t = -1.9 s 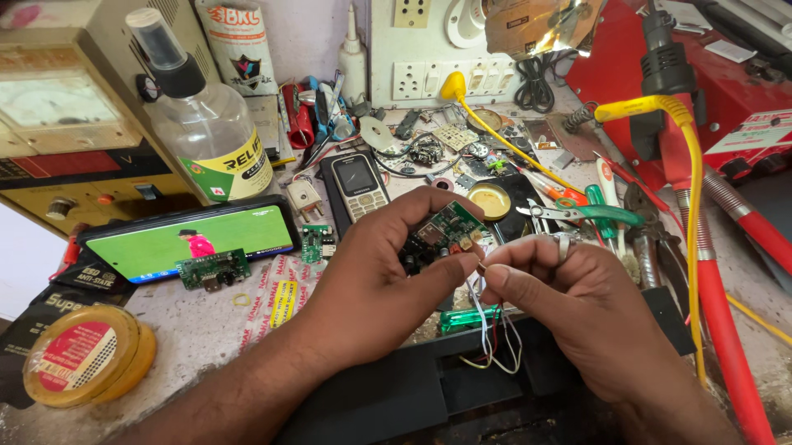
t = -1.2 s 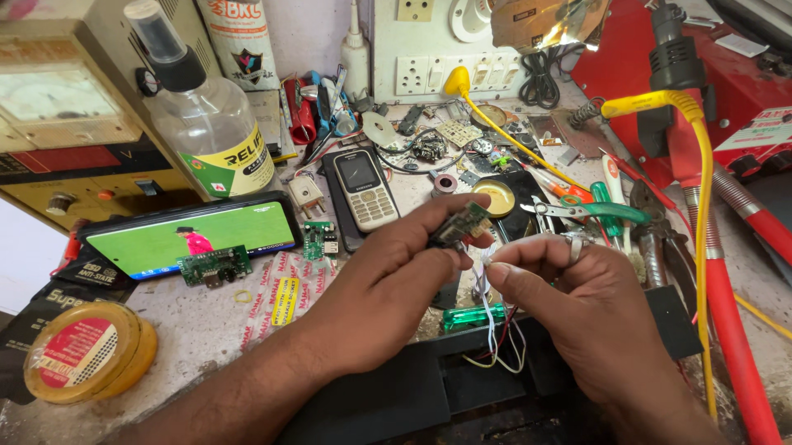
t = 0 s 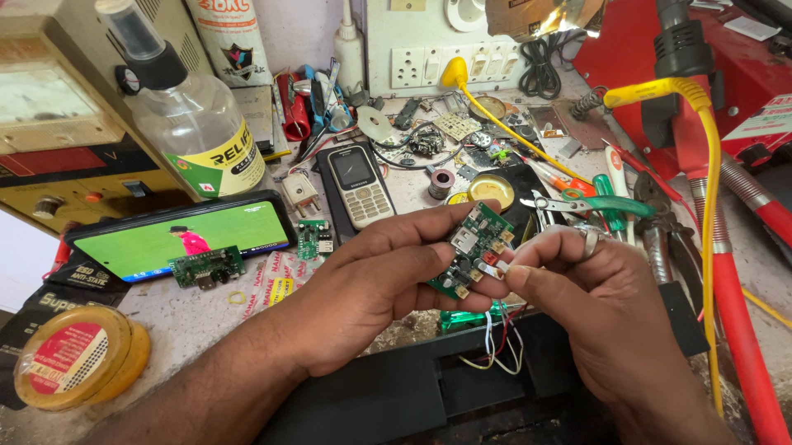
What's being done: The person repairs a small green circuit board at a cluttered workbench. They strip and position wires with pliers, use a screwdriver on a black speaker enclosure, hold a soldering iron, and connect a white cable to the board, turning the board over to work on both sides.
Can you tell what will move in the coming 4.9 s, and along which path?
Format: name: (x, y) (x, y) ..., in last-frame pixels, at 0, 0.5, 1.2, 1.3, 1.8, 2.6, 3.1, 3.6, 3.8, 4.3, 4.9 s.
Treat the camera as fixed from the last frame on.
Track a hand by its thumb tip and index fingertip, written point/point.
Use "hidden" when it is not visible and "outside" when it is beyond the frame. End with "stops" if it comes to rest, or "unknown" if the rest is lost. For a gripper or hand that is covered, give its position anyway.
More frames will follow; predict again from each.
small green circuit board: (473, 250) (484, 252) (482, 244) (483, 245) (489, 249) (495, 260) (493, 256) (474, 237) (467, 238) (432, 246) (475, 253)
bunch of white and red connector wires: (500, 331) (500, 333) (499, 330) (499, 330) (500, 331) (500, 332) (500, 331) (496, 322) (493, 313) (487, 318) (510, 319)
left hand: (438, 249)/(481, 213) (466, 271)/(502, 214) (465, 263)/(494, 207) (463, 264)/(497, 207) (471, 278)/(505, 215) (479, 296)/(498, 251) (476, 289)/(495, 244) (450, 242)/(478, 227) (435, 244)/(474, 222) (415, 245)/(472, 210) (459, 231)/(490, 219)
right hand: (519, 272)/(514, 272) (524, 274)/(517, 271) (528, 266)/(520, 264) (528, 265)/(520, 263) (517, 275)/(515, 275) (507, 277)/(505, 273) (505, 270)/(500, 272) (497, 265)/(485, 264) (542, 253)/(527, 251) (486, 250)/(486, 244) (535, 273)/(517, 230)

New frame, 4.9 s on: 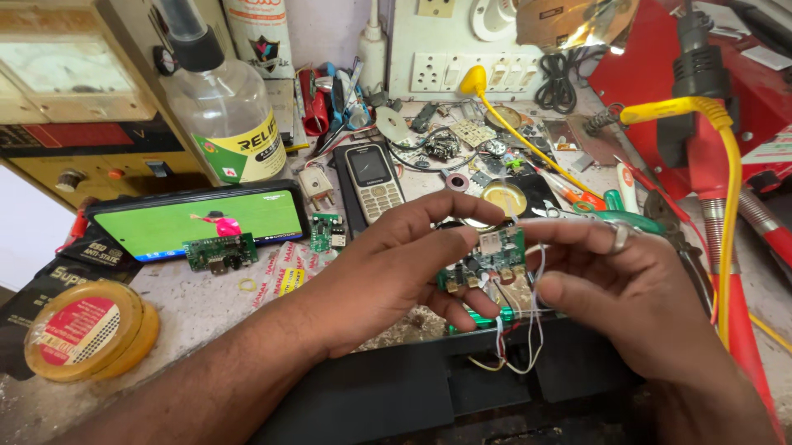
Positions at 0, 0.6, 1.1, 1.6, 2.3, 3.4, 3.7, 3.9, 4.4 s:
small green circuit board: (485, 257) (497, 260) (498, 261) (495, 267) (494, 269) (464, 219) (472, 216) (489, 221) (493, 229)
bunch of white and red connector wires: (516, 324) (518, 329) (517, 329) (516, 333) (516, 334) (498, 322) (499, 326) stops
left hand: (472, 234)/(501, 225) (464, 225)/(496, 231) (466, 231)/(499, 222) (455, 233)/(493, 217) (458, 237)/(495, 221) (438, 205)/(469, 196) (449, 207)/(476, 200) (459, 222)/(488, 205) (476, 236)/(491, 226)
right hand: (542, 282)/(525, 238) (532, 297)/(531, 237) (534, 296)/(528, 233) (532, 302)/(531, 245) (529, 303)/(531, 243) (612, 218)/(594, 193) (519, 265)/(511, 248) stops

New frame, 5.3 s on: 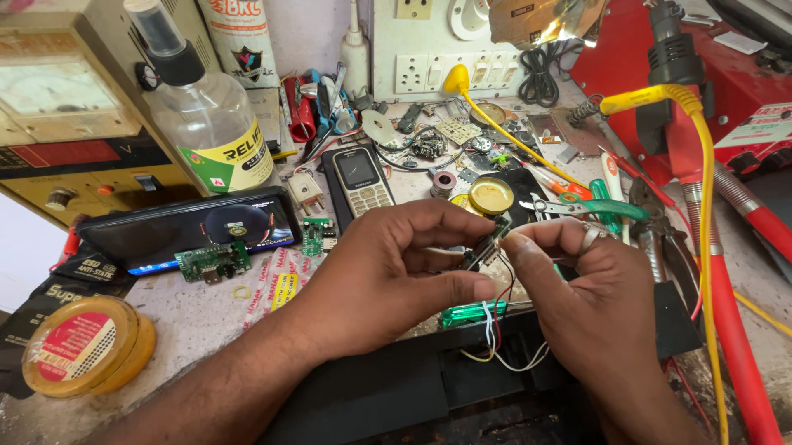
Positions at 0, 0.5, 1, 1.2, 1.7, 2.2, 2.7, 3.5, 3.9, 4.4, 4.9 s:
small green circuit board: (488, 246) (486, 249) (486, 251) (487, 253) (489, 256) (488, 260) (487, 259) (466, 225) (465, 225) (455, 209) (481, 230)
bunch of white and red connector wires: (501, 329) (499, 336) (499, 338) (501, 339) (500, 342) (501, 346) (500, 350) (504, 309) (502, 309) (507, 303) (508, 322)
left hand: (488, 293)/(490, 235) (490, 298)/(488, 245) (486, 308)/(480, 246) (485, 310)/(484, 236) (488, 323)/(495, 233) (490, 326)/(489, 242) (487, 324)/(489, 240) (473, 255)/(483, 204) (465, 251)/(484, 201) (445, 219)/(477, 193) (472, 250)/(503, 205)
right hand: (516, 245)/(510, 248) (516, 251)/(516, 254) (512, 250)/(512, 255) (515, 251)/(515, 256) (516, 255)/(515, 260) (514, 253)/(512, 261) (508, 253)/(507, 258) (518, 193)/(506, 185) (472, 269)/(464, 239) (557, 218)/(563, 205) (467, 260)/(458, 219)

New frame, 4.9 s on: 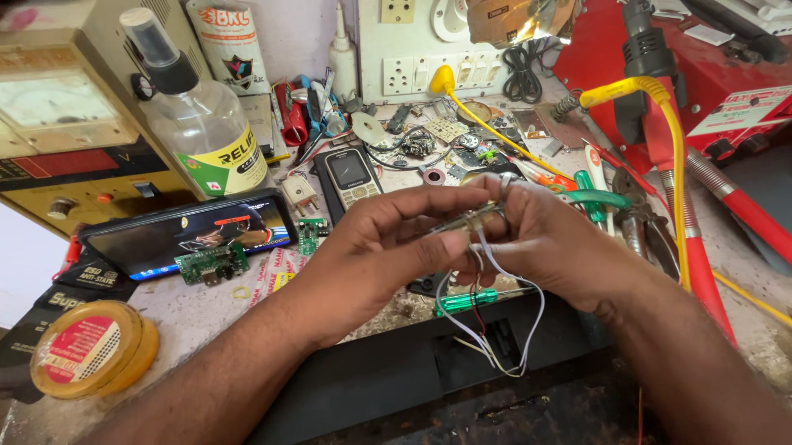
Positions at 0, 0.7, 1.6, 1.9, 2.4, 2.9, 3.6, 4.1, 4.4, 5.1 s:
small green circuit board: (470, 222) (458, 215) (453, 206) (456, 208) (451, 236) (470, 223) (479, 235) (477, 235) (481, 242) (491, 239)
bunch of white and red connector wires: (501, 311) (472, 251) (471, 249) (481, 257) (498, 319) (499, 319) (494, 324) stops
left hand: (461, 241)/(490, 198) (454, 237)/(469, 218) (451, 225)/(455, 213) (457, 229)/(459, 203) (450, 234)/(472, 195) (463, 254)/(480, 182) (477, 277)/(489, 193) (477, 280)/(491, 197) (479, 289)/(494, 201) (479, 284)/(483, 229)
right hand: (459, 253)/(449, 215) (434, 292)/(460, 285) (447, 275)/(463, 264) (462, 299)/(477, 284) (522, 268)/(519, 241) (512, 269)/(514, 255) (494, 269)/(500, 262) (498, 266)/(499, 266) (498, 265)/(500, 258) (500, 269)/(507, 260)

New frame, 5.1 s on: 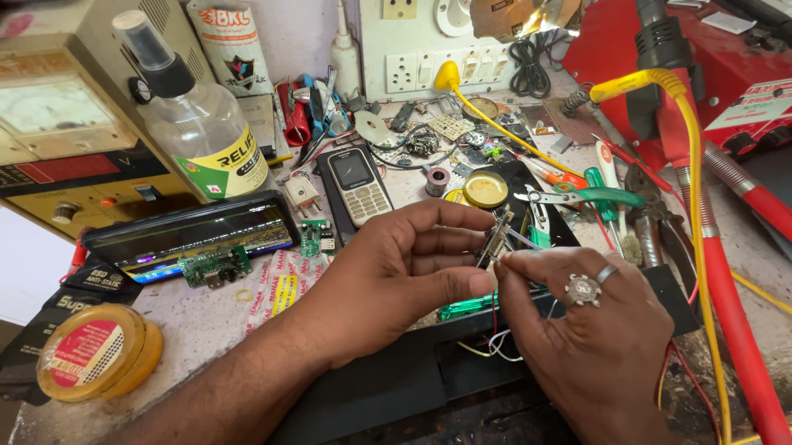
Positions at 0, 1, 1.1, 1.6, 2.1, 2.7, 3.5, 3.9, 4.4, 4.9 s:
small green circuit board: (496, 240) (493, 233) (494, 232) (501, 238) (503, 238) (504, 241) (496, 265) (496, 266) (502, 264) (506, 261)
bunch of white and red connector wires: (499, 334) (499, 337) (499, 336) (502, 338) (506, 337) (519, 325) (514, 337) (514, 340) (511, 344) (520, 333)
left hand: (484, 287)/(489, 229) (484, 280)/(482, 232) (483, 277)/(484, 233) (488, 285)/(487, 234) (488, 282)/(490, 236) (490, 281)/(499, 245) (490, 306)/(500, 263) (477, 303)/(495, 256) (485, 294)/(496, 248) (489, 291)/(507, 241)
right hand: (506, 271)/(514, 261) (502, 275)/(511, 259) (501, 268)/(513, 258) (506, 271)/(516, 260) (511, 274)/(522, 262) (513, 274)/(541, 235) (505, 299)/(519, 221) (501, 299)/(514, 222) (504, 294)/(526, 227) (517, 302)/(530, 228)

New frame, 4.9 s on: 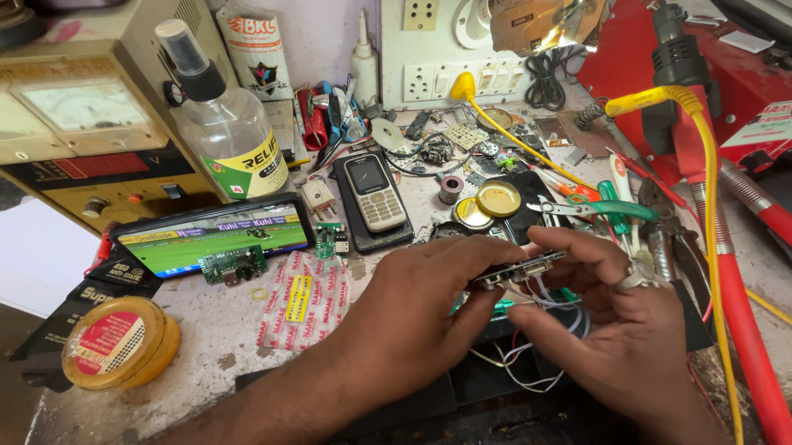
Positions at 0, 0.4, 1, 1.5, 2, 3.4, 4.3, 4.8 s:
small green circuit board: (517, 269) (520, 274) (532, 286) (513, 280) (504, 263) (502, 253) (508, 255) (510, 262)
bunch of white and red connector wires: (530, 341) (523, 349) (522, 353) (515, 356) (517, 348) (499, 351) (501, 355) (506, 352)
left hand: (499, 299)/(519, 250) (495, 299)/(525, 252) (481, 299)/(521, 243) (474, 293)/(508, 221) (481, 284)/(499, 213) (488, 288)/(500, 228) (488, 291)/(499, 246) (484, 291)/(499, 252)
right hand: (526, 311)/(541, 238) (537, 298)/(541, 244) (528, 305)/(534, 257) (514, 302)/(521, 253) (516, 290)/(536, 236) (507, 286)/(521, 282) (505, 292)/(520, 277) (513, 294)/(532, 291)

